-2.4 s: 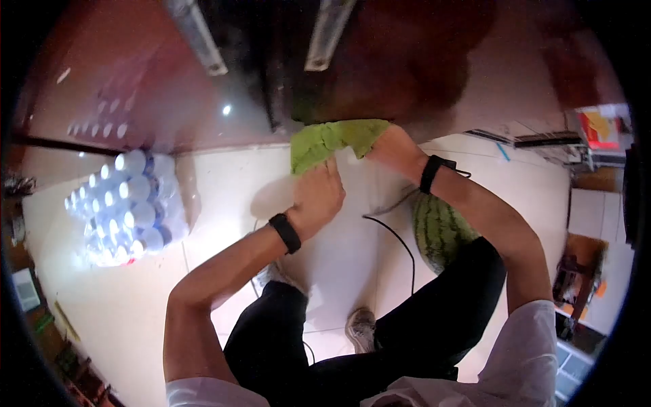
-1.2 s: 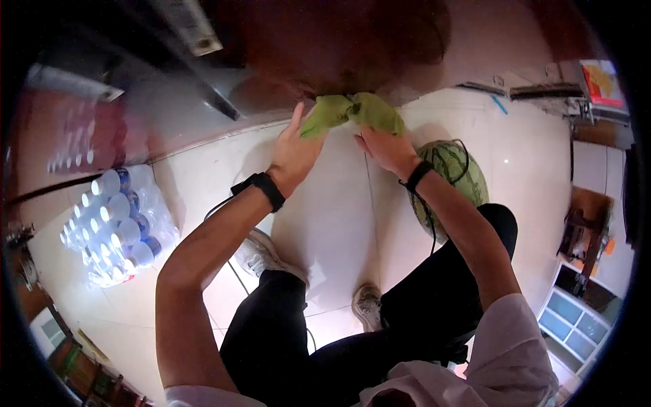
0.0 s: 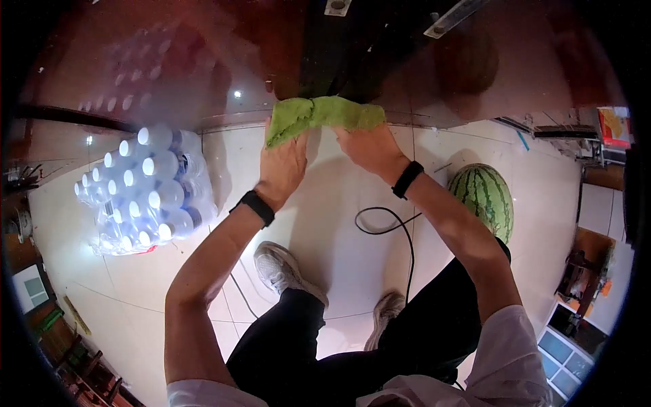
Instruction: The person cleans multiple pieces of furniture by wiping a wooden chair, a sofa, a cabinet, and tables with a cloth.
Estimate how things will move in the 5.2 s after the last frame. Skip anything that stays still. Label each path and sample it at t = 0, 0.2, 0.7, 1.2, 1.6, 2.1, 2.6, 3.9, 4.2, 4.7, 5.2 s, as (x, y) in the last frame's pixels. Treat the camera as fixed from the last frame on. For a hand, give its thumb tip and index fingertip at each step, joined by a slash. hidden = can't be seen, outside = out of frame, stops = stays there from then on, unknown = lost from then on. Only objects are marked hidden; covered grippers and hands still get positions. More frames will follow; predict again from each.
green cleaning cloth: (321, 113) (344, 111) (564, 183) (617, 140) (591, 82) (595, 106) (596, 102) (595, 118) (592, 113) stops
left hand: (301, 152)/(304, 118) (333, 158)/(337, 128) (538, 215)/(572, 196) (605, 178)/(617, 159) (596, 120)/(595, 102) (597, 137)/(595, 123) (601, 136)/(597, 117) (595, 145)/(596, 113) (593, 134)/(596, 118) (599, 118)/(595, 103) (589, 133)/(598, 116)
right hand: (345, 130)/(341, 118) (359, 143)/(354, 120) (543, 219)/(592, 201) unknown

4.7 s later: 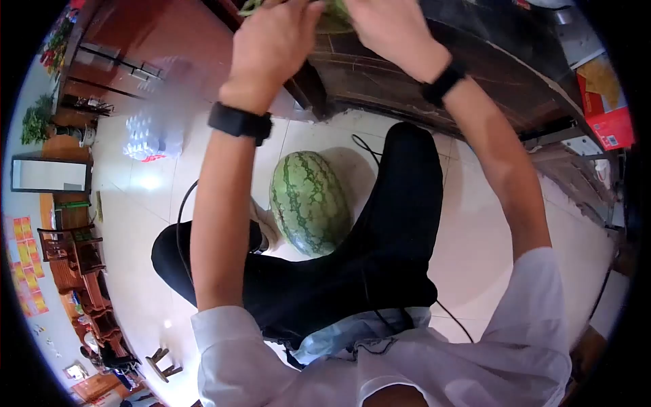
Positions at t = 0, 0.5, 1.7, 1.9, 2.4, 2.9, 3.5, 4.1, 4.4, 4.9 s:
green cleaning cloth: (328, 14) (438, 16) (329, 43) (420, 61) (397, 53) (345, 73) (209, 101) (174, 171) (79, 140) (95, 5)
left hand: (327, 8)/outside (440, 62)/(435, 14) (354, 83)/(336, 53) (408, 103)/(403, 68) (386, 93)/(371, 59) (357, 111)/(351, 89) (232, 161)/(213, 115) (217, 225)/(201, 187) (111, 175)/(78, 142) (87, 15)/(86, 12)
right hand: (365, 11)/outside (468, 42)/(459, 11) (350, 64)/(339, 51) (429, 84)/(426, 70) (429, 83)/(432, 51) (379, 89)/(362, 71) (243, 152)/(225, 103) (190, 198)/(163, 162) (92, 158)/(59, 117) (92, 25)/outside

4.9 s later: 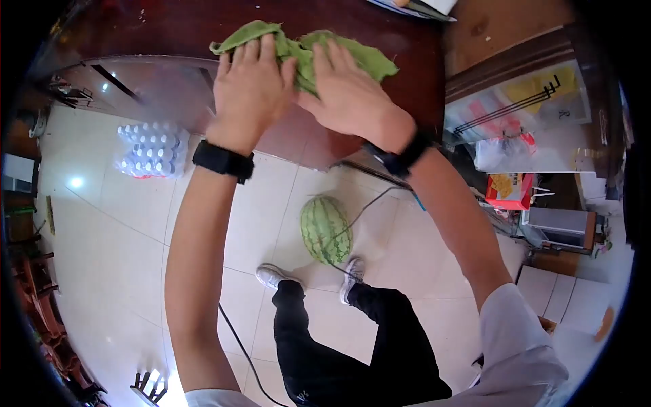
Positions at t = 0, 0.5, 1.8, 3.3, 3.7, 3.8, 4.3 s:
green cleaning cloth: (300, 56) (195, 7) hidden outside outside outside (136, 38)
left hand: (287, 59)/(260, 32) (188, 12)/(175, 1) outside outside outside outside (127, 50)/(124, 33)
right hand: (301, 89)/(319, 40) (175, 56)/(200, 8) outside outside outside outside (103, 84)/(141, 31)

